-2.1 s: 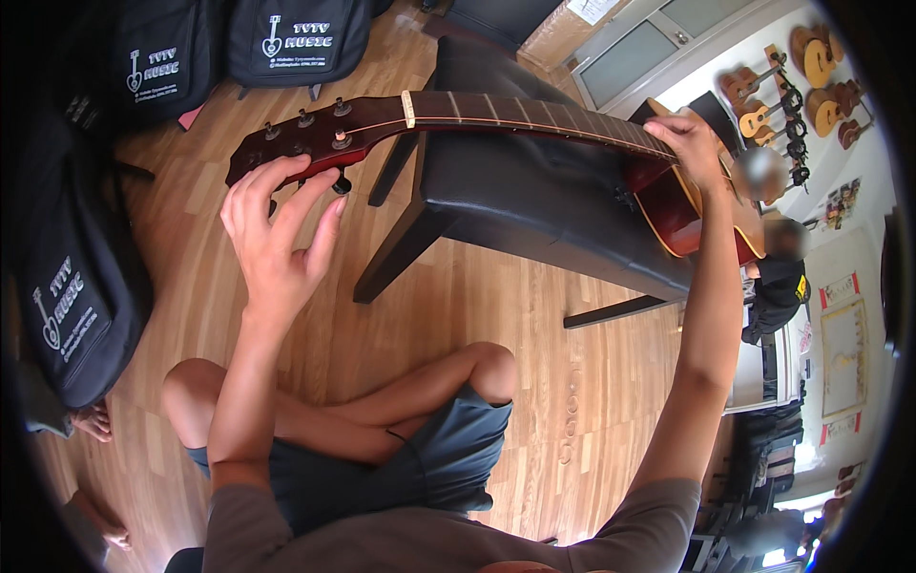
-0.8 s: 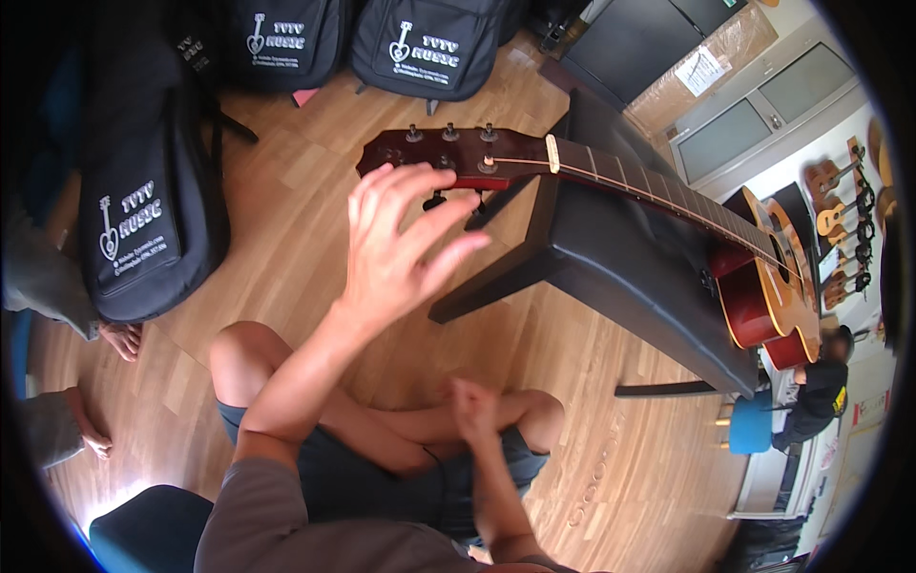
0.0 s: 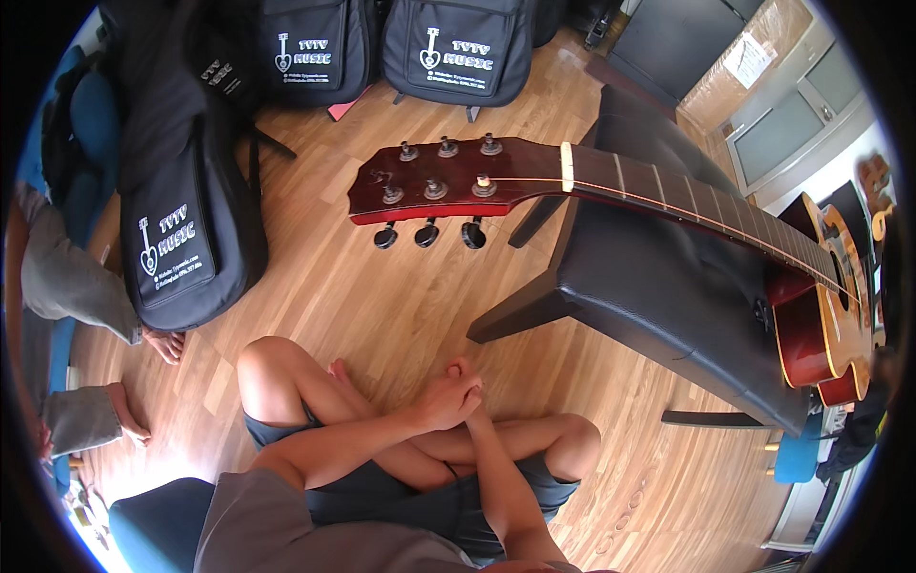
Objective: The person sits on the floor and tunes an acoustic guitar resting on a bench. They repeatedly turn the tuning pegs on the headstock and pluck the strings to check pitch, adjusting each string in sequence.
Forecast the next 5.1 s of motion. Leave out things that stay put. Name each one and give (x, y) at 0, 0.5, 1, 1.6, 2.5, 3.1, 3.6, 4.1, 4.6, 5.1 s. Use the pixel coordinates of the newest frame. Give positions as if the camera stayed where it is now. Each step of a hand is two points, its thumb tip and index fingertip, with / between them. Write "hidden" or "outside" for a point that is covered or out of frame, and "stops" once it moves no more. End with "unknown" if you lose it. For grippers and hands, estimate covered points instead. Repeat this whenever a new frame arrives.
acoustic guitar: (759, 238) (759, 238) (759, 238) (759, 238) (765, 223) stops
left hand: (477, 393)/(476, 389) (467, 379)/(463, 382) (470, 384)/(456, 384) (459, 380)/(449, 394) (480, 176)/(476, 159) (478, 165)/(475, 165) (487, 162)/(486, 167) (481, 176)/(478, 169) (483, 174)/(481, 171) (487, 173)/(485, 168)
right hand: (450, 367)/(447, 368) (440, 376)/(441, 370) (431, 383)/(434, 373) (418, 398)/(428, 390) (415, 407)/(428, 417) stops

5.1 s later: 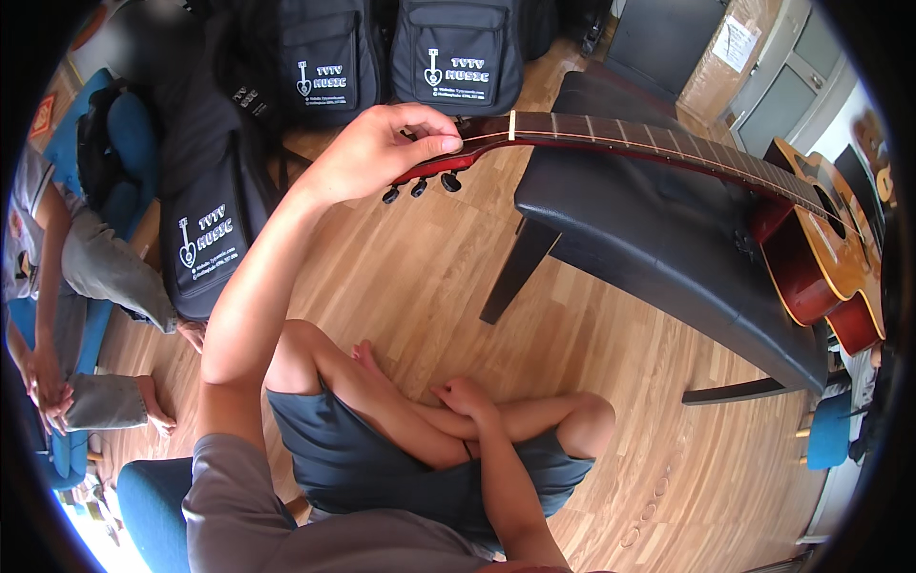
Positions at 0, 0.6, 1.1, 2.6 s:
acoustic guitar: (751, 175) (740, 162) (727, 172) (758, 178)

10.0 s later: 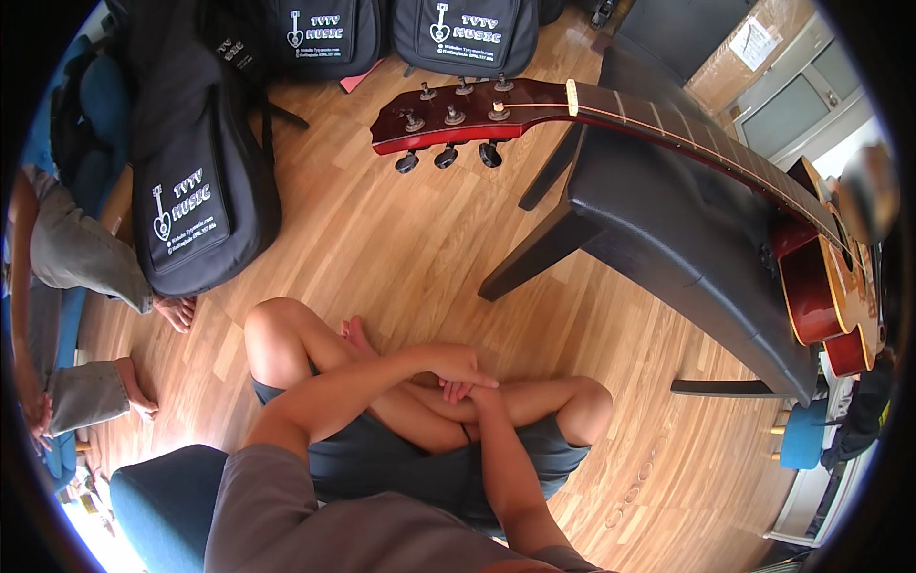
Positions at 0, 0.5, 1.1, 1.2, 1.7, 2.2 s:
left hand: (497, 383)/(457, 398) (610, 276)/(620, 220) (736, 217)/(734, 155) (746, 224)/(747, 165) (818, 241)/(808, 218) (843, 237)/(836, 220)

